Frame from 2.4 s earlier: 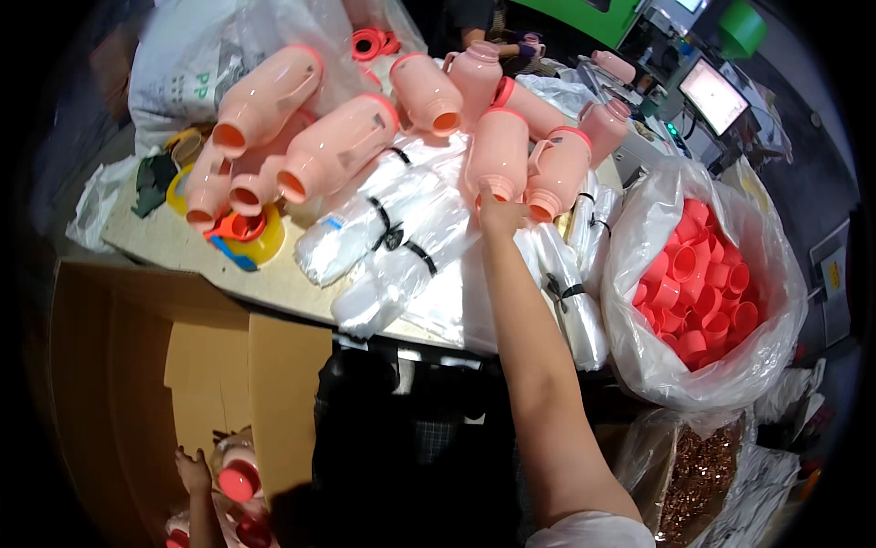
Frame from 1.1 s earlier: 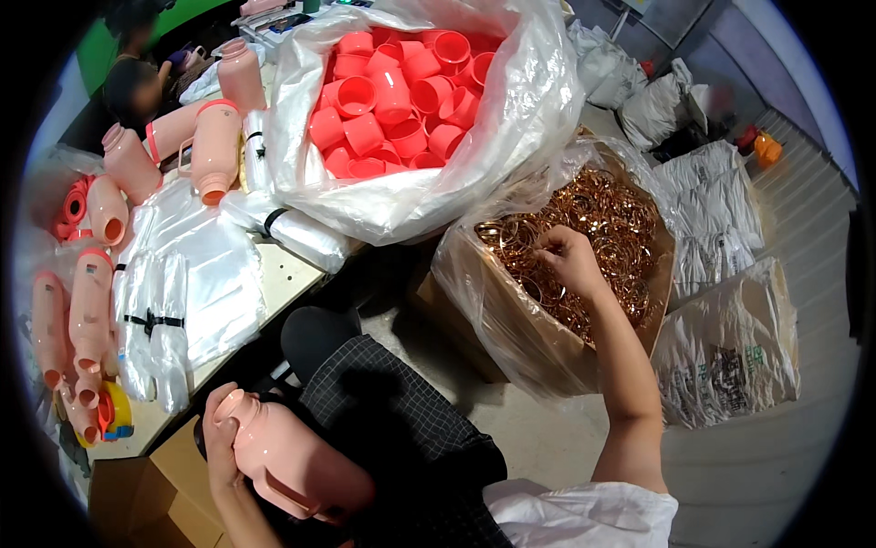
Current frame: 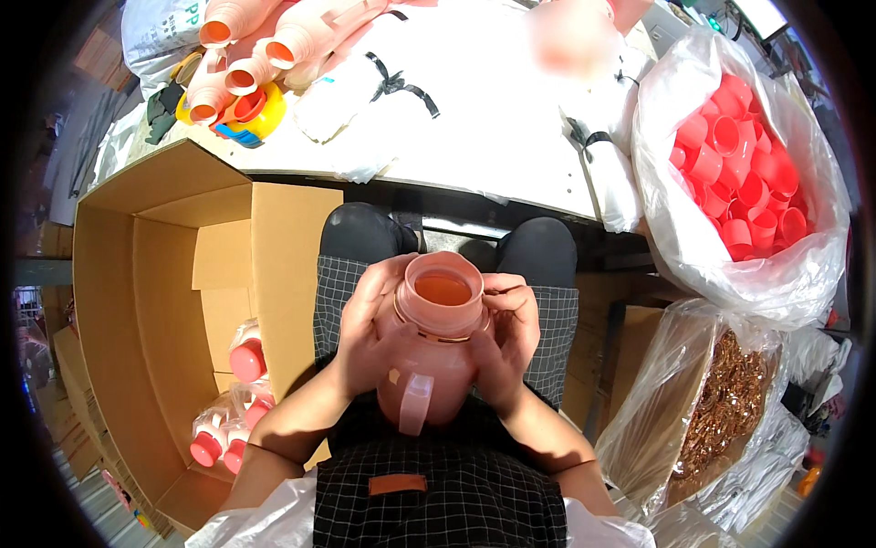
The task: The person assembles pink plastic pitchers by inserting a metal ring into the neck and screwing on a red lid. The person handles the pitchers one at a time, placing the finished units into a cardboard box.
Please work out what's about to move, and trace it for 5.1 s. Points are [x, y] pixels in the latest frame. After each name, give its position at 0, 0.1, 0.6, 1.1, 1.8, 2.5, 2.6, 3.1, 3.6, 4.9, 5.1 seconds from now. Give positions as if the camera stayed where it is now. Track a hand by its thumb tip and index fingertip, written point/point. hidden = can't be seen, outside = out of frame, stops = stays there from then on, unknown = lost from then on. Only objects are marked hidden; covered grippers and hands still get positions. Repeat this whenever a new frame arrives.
pink plastic pitcher: [428, 356] [426, 355] [428, 360] [429, 377] [432, 238] [354, 181] [370, 217] [496, 313] [505, 313] [235, 286] [249, 294]
copper-colored metal ring: [438, 329] [436, 331] [432, 346] [430, 380] [477, 302] [442, 284] hidden hidden hidden hidden hidden
red plastic lid: hidden hidden hidden hidden hidden [499, 304] [452, 338] hidden hidden [255, 404] [211, 334]
clear plastic bag: hidden hidden hidden hidden hidden hidden hidden hidden [506, 143] [225, 279] [246, 287]
left hand: [421, 309]/[417, 257] [411, 312]/[411, 262] [400, 330]/[400, 277] [398, 309]/[418, 290] [379, 251]/[400, 255] [342, 233]/[323, 205] [333, 263]/[319, 224] [447, 229]/[442, 241] [479, 127]/[488, 145] [221, 325]/[206, 305] [204, 306]/[196, 300]
right hand: [468, 320]/[483, 298] [469, 325]/[482, 306] [464, 340]/[473, 294] [437, 310]/[429, 291] [553, 288]/[576, 249] [508, 314]/[523, 272] [477, 322]/[451, 317] [548, 290]/[542, 236] [538, 213]/[545, 220] [321, 450]/[275, 389] [298, 436]/[253, 386]

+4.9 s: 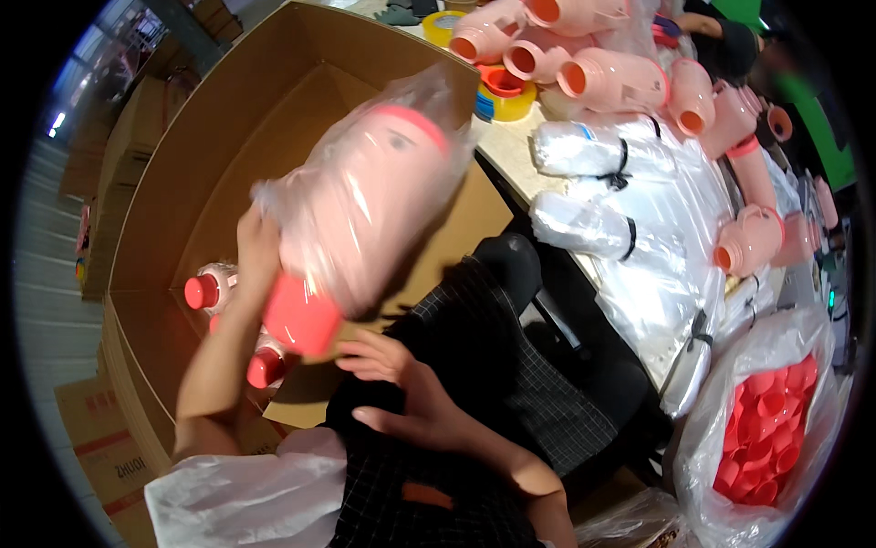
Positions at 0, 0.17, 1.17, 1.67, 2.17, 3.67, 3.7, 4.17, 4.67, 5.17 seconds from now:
pink plastic pitcher: [750, 240] [750, 240] [750, 240] [752, 228] [722, 267] [545, 403] [547, 406] [556, 411] [542, 404] [546, 409]
copper-colored metal ring: hidden hidden hidden hidden hidden [676, 524] [673, 507] [609, 364] [570, 372] [551, 385]
red plastic lid: [302, 315] [295, 216] [355, 219] stops
bundle of plastic bags with black tie: [609, 233] [609, 233] [646, 172] [658, 173] stops
left hand: [332, 228]/[330, 198] [311, 189]/[306, 178] [582, 157]/[587, 129] [608, 190]/[621, 160] [603, 170]/[604, 141] [594, 351]/[606, 333] [596, 352]/[608, 333] [597, 350]/[611, 299] [565, 366]/[576, 329] [546, 367]/[568, 338]
right hand: [362, 415]/[364, 335] [352, 389]/[350, 318] [662, 180]/[661, 156] [728, 225]/[762, 245] [713, 350]/[747, 334] [664, 543]/[674, 538] [668, 525]/[681, 517] [655, 363]/[645, 351] [587, 383]/[603, 375] [566, 399]/[588, 385]

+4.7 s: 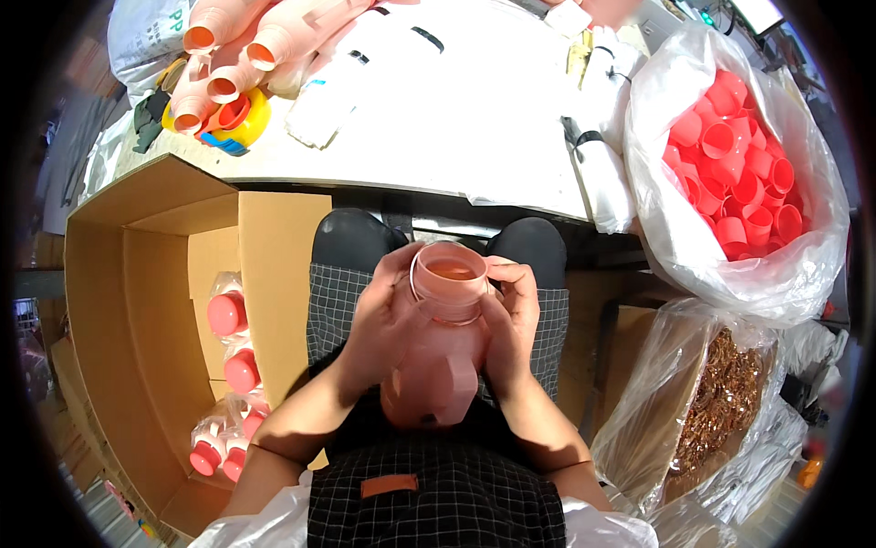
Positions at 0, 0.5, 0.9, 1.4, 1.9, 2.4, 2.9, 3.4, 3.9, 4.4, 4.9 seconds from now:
pink plastic pitcher: [435, 349] [433, 356] [429, 366] [577, 315] [431, 275] [402, 213] [524, 322] [546, 322] [546, 322] [496, 325] [196, 318]
copper-colored metal ring: [449, 295] [435, 323] [434, 345] [531, 315] [452, 366] [443, 289] hidden hidden hidden hidden hidden
red plastic lid: hidden hidden hidden hidden [677, 165] [498, 332] hidden hidden hidden [395, 374] [257, 421]
clear plastic bag: hidden hidden hidden hidden hidden hidden hidden [544, 148] [561, 185] [541, 271] [180, 297]
left hand: [434, 296]/[424, 251] [414, 313]/[416, 269] [394, 306]/[419, 277] [368, 250]/[380, 238] [390, 307]/[395, 271] [366, 272]/[359, 227] [428, 288]/[444, 272] [548, 184]/[550, 199] [532, 233]/[528, 223] [492, 287]/[493, 243] [212, 350]/[192, 325]
right hand: [476, 290]/[488, 269] [463, 323]/[476, 293] [460, 296]/[458, 281] [501, 327]/[563, 239] [684, 161]/[698, 160] [514, 348]/[528, 267] [545, 304]/[538, 243] [553, 232]/[559, 225] [553, 240]/[548, 227] [574, 334]/[573, 319] [304, 429]/[280, 384]

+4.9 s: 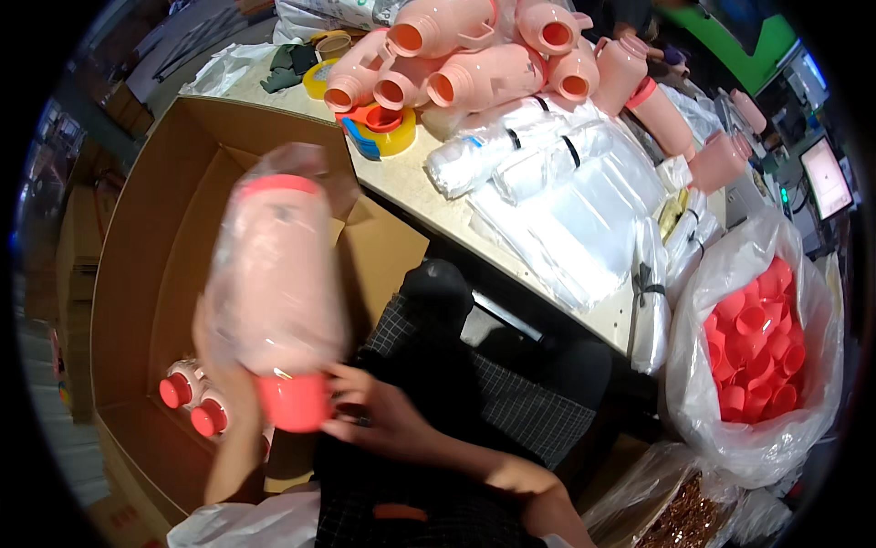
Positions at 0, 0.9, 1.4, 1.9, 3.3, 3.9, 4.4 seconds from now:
pink plastic pitcher: [283, 281] [321, 221] stops
pink plastic pitcher: [489, 77] [485, 77] [464, 381] [457, 385] [470, 418] [517, 374] [487, 392]
copper-colored metal ring: hidden hidden hidden [678, 493] [489, 401] [513, 387] hidden
red plastic lid: [294, 400] [320, 213] stops
clear plastic bag: [281, 253] [312, 222] stops
left hand: [281, 315]/[267, 280] [278, 208]/[270, 187] [509, 348]/[522, 321] [519, 357]/[527, 327] [479, 362]/[505, 352] [451, 363]/[468, 360] [453, 392]/[485, 357]
right hand: [331, 426]/[325, 377] [490, 108]/[503, 87] [636, 471]/[639, 465] [674, 501]/[677, 497] [523, 378]/[520, 365] [542, 460]/[592, 437] [726, 368]/[728, 373]

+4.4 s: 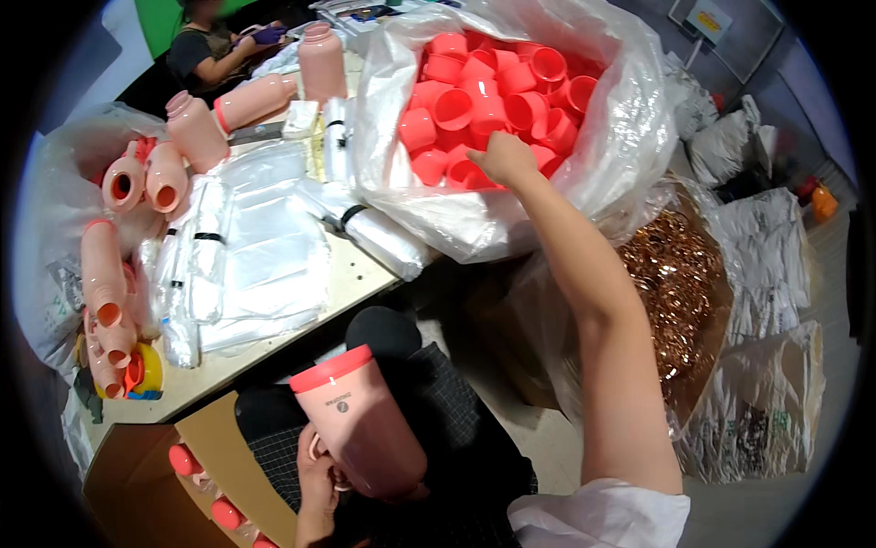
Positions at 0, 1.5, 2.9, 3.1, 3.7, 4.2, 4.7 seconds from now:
pink plastic pitcher: [361, 427] [369, 412] [213, 495] outside outside stops
pink plastic pitcher: [103, 270] [103, 270] [103, 270] [103, 270] [103, 270] [126, 268] [322, 437]
red plastic lid: [482, 173] hidden [317, 506] outside outside stops
clear plastic bag: hidden [287, 294] [206, 488] outside outside stops
left hand: [337, 459]/[322, 417] [264, 296]/[267, 300] [284, 544]/[265, 541] outside [236, 540]/[213, 545] [151, 325]/[155, 316] [252, 432]/[267, 399]
right hand: [484, 162]/[494, 160] [364, 369]/[344, 353] [325, 533]/[286, 497] outside [304, 420]/[290, 398] [281, 396]/[273, 383] [380, 466]/[360, 417]

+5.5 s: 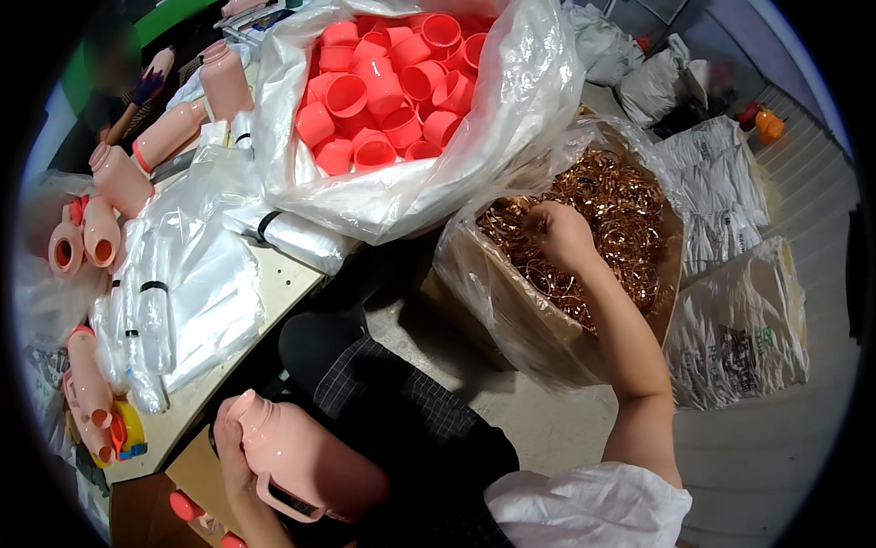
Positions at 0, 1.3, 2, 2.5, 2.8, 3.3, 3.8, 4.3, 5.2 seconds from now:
pink plastic pitcher: [304, 459] [260, 473] [272, 476] [272, 466] [233, 446] [303, 429] [200, 406] [299, 414] [282, 405]
copper-colored metal ring: [524, 230] [277, 434] [300, 451] [282, 450] [328, 458] [387, 464] [293, 426] hidden hidden
red plastic lid: hidden hidden hidden hidden hidden [324, 84] [333, 384] [320, 491] hidden
clear plastic bag: [219, 185] [219, 185] [219, 185] [219, 185] [219, 185] [219, 185] [219, 185] [219, 185] [229, 292]
left hand: [227, 420]/[245, 400] [258, 432]/[245, 400] [263, 449]/[260, 421] [246, 434]/[257, 424] [258, 462]/[278, 444] [300, 468]/[288, 442] [219, 453]/[210, 435] [295, 455]/[283, 422] [262, 350]/[248, 338]
right hand: [531, 234]/[529, 228] [279, 404]/[261, 388] [294, 412]/[280, 403] [272, 463]/[237, 404] [308, 526]/[258, 505] [330, 117]/[308, 90] [343, 396]/[321, 349] [342, 351]/[315, 329] [349, 376]/[302, 350]

